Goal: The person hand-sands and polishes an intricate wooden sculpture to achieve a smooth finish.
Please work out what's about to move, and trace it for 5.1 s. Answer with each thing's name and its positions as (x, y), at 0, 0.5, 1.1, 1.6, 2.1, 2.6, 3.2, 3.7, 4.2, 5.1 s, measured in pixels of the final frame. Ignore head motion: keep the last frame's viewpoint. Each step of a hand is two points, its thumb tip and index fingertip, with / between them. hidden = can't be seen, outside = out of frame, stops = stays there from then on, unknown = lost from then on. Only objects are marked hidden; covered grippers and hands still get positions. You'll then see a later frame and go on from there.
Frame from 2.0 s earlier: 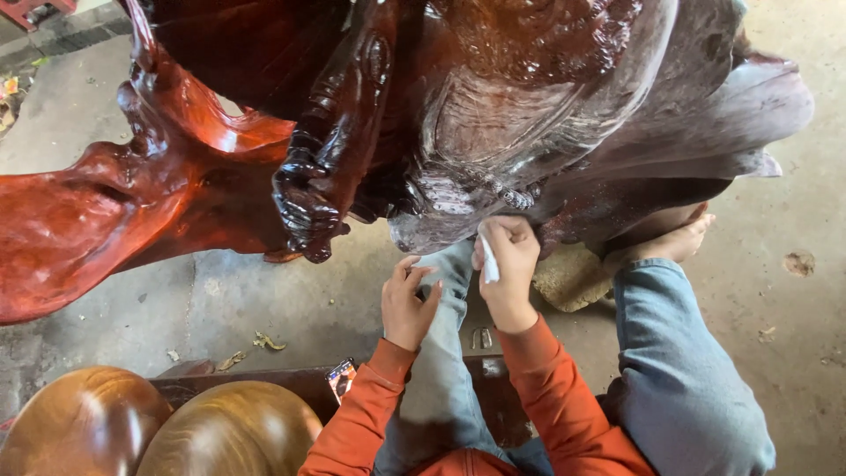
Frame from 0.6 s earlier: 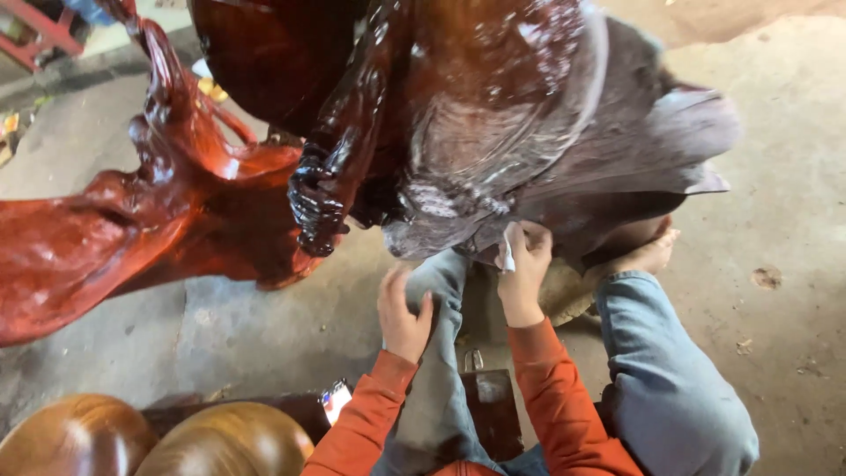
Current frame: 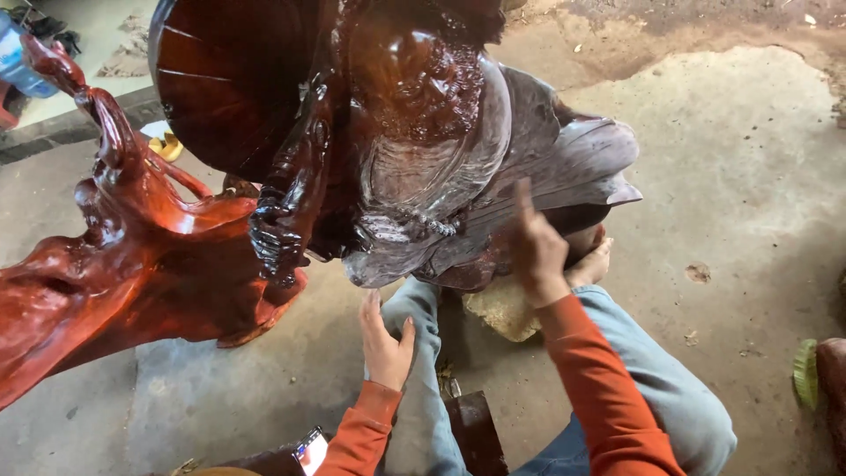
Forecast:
small folded piece of grey-white sandpaper: hidden hidden (523, 267) (419, 330) (353, 331) (364, 286) (330, 164) (297, 165) (313, 177) (290, 233)
left hand: (409, 318)/(377, 291) (415, 319)/(383, 293) (423, 322)/(381, 290) (421, 325)/(379, 293) (337, 325)/(341, 318) (314, 316)/(300, 304) (254, 223)/(273, 191) (240, 220)/(256, 188) (234, 225)/(251, 193) (187, 227)/(268, 204)
right hand: (518, 223)/(519, 180) (549, 227)/(517, 184) (515, 241)/(507, 229) (412, 318)/(419, 301) (335, 310)/(339, 298) (368, 281)/(363, 281) (314, 163)/(334, 169) (290, 149)/(309, 162) (300, 166)/(321, 179) (285, 227)/(299, 231)

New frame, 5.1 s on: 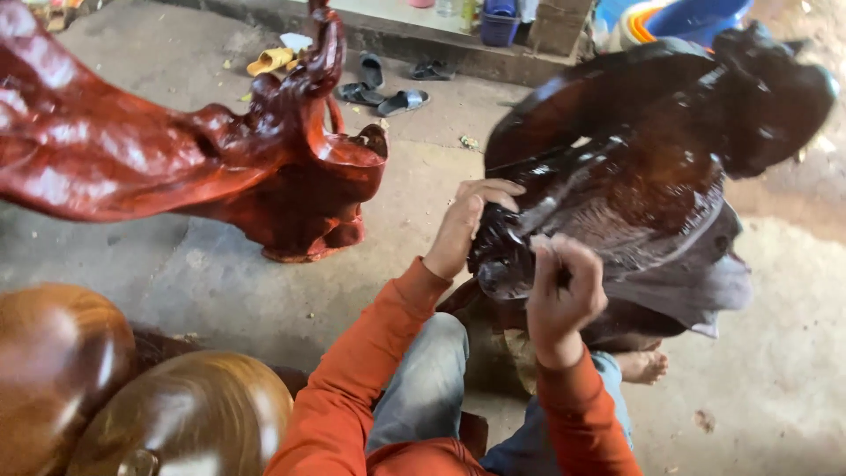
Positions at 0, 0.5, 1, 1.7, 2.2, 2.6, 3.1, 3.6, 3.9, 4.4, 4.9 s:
small folded piece of grey-white sandpaper: (541, 245) (500, 235) (496, 242) (486, 230) (504, 224) (483, 215) (505, 230) (510, 237) (497, 222) (530, 245) (509, 217)
left hand: (473, 200)/(517, 210) (455, 202)/(516, 211) (452, 206)/(513, 213) (452, 209)/(515, 214) (464, 207)/(513, 215) (458, 209)/(510, 212) (462, 211)/(513, 214) (460, 212)/(514, 213) (461, 211)/(513, 212) (462, 211)/(507, 207) (453, 213)/(482, 207)
right hand: (541, 239)/(548, 247) (498, 240)/(501, 247) (495, 237)/(499, 249) (492, 238)/(486, 239) (506, 234)/(503, 232) (485, 227)/(480, 220) (504, 246)/(496, 230) (506, 252)/(498, 233) (494, 239)/(487, 227) (532, 246)/(527, 246) (504, 212)/(506, 221)

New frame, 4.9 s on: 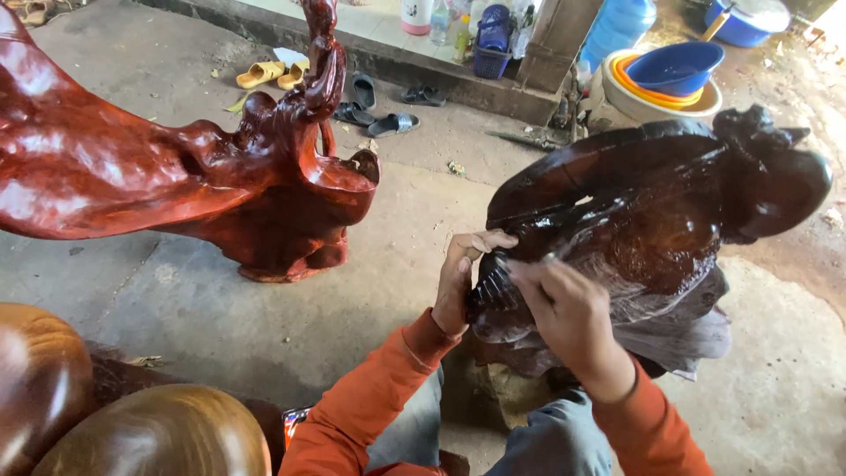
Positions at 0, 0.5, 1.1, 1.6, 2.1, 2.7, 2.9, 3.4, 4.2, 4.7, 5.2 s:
small folded piece of grey-white sandpaper: (517, 268) (521, 268) (562, 306) (565, 342) (566, 345) (565, 323) (556, 334) (549, 357) (541, 283) (516, 265) (546, 299)
left hand: (459, 259)/(487, 253) (453, 261)/(481, 253) (457, 333)/(454, 317) (561, 358)/(562, 344) (564, 358)/(555, 339) (554, 341)/(546, 335) (559, 339)/(553, 337) (535, 350)/(535, 327) (477, 231)/(493, 234) (465, 254)/(493, 242) (463, 252)/(480, 242)
right hand: (512, 264)/(512, 272) (518, 269)/(512, 267) (580, 316)/(579, 299) (575, 334)/(577, 338) (570, 332)/(578, 334) (561, 341)/(568, 322) (550, 345)/(557, 335) (523, 375)/(550, 336) (524, 270)/(521, 268) (506, 256)/(512, 258) (531, 282)/(541, 282)

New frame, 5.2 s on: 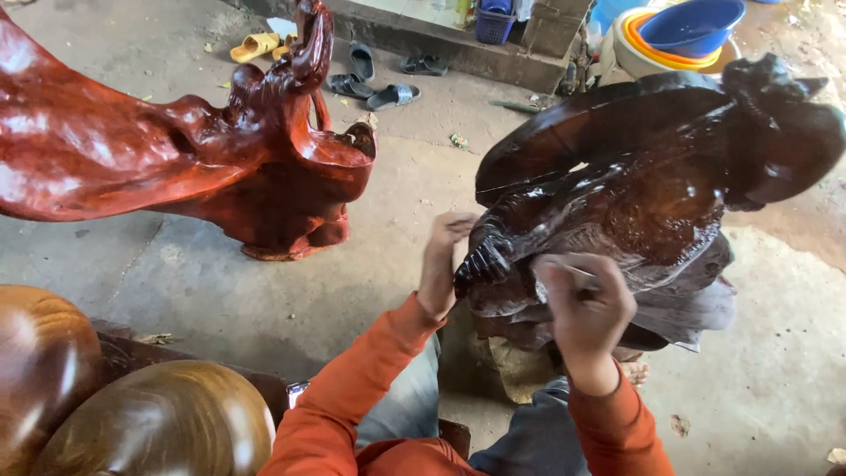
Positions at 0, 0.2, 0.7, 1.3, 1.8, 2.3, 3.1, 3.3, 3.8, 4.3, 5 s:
small folded piece of grey-white sandpaper: (546, 278) (509, 256) (529, 272) (517, 297) (505, 285) (498, 277) (549, 292) (477, 254) (451, 242) (476, 277) (504, 303)
left hand: (460, 230)/(478, 220) (494, 268)/(502, 228) (481, 257)/(508, 238) (457, 236)/(520, 243) (457, 234)/(520, 243) (452, 233)/(517, 244) (443, 234)/(509, 231) (440, 234)/(491, 217) (425, 230)/(471, 216) (427, 234)/(473, 222) (428, 234)/(475, 224)
right hand: (530, 260)/(541, 260) (501, 253)/(509, 256) (514, 261)/(520, 272) (514, 285)/(526, 294) (506, 272)/(508, 277) (500, 260)/(498, 269) (535, 282)/(533, 282) (490, 249)/(479, 249) (464, 236)/(458, 239) (499, 280)/(482, 270) (496, 294)/(498, 280)

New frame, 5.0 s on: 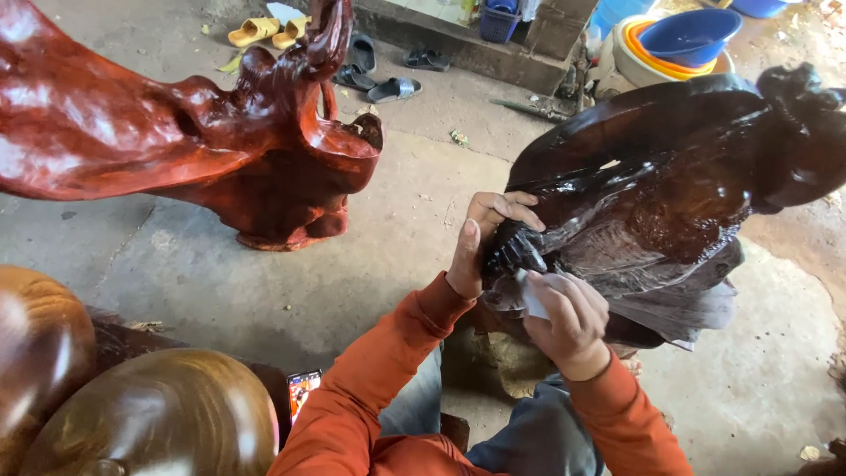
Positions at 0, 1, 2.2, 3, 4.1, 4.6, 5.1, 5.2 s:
small folded piece of grey-white sandpaper: (533, 295) (523, 254) (544, 290) (514, 327) (518, 278) (515, 262) (493, 262) (502, 266)
left hand: (462, 225)/(506, 217) (470, 227)/(509, 221) (471, 226)/(507, 223) (505, 342)/(501, 318) (500, 283)/(520, 276) (502, 283)/(511, 267) (489, 275)/(499, 268) (487, 275)/(504, 269)
right hand: (525, 286)/(526, 272) (520, 242)/(524, 249) (540, 279)/(543, 284) (512, 330)/(522, 337) (502, 314)/(503, 317) (498, 314)/(499, 312) stops

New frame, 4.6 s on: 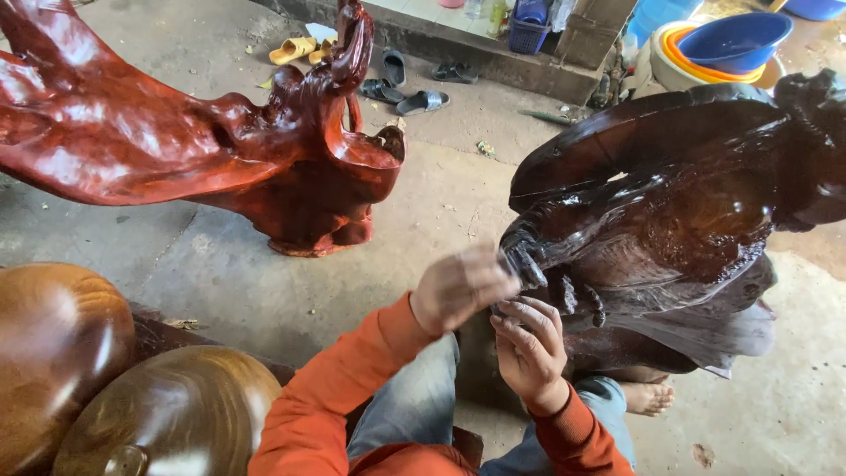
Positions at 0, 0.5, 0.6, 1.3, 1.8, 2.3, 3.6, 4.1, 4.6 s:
small folded piece of grey-white sandpaper: (509, 268) (489, 268) (497, 272) (508, 275) (498, 257) hidden (513, 284) (483, 326) (526, 324)
left hand: (497, 289)/(503, 273) (485, 281)/(494, 274) (483, 280)/(497, 274) (499, 276)/(510, 270) (493, 262)/(507, 264) (512, 278)/(521, 277) (503, 273)/(519, 269) (482, 337)/(478, 324) (489, 353)/(507, 324)
right hand: (497, 321)/(495, 318) (500, 321)/(499, 316) (501, 321)/(501, 316) (499, 324)/(497, 319) (499, 324)/(499, 318) (496, 325)/(495, 317) (492, 329)/(489, 322) (477, 347)/(498, 319) (531, 327)/(528, 312)

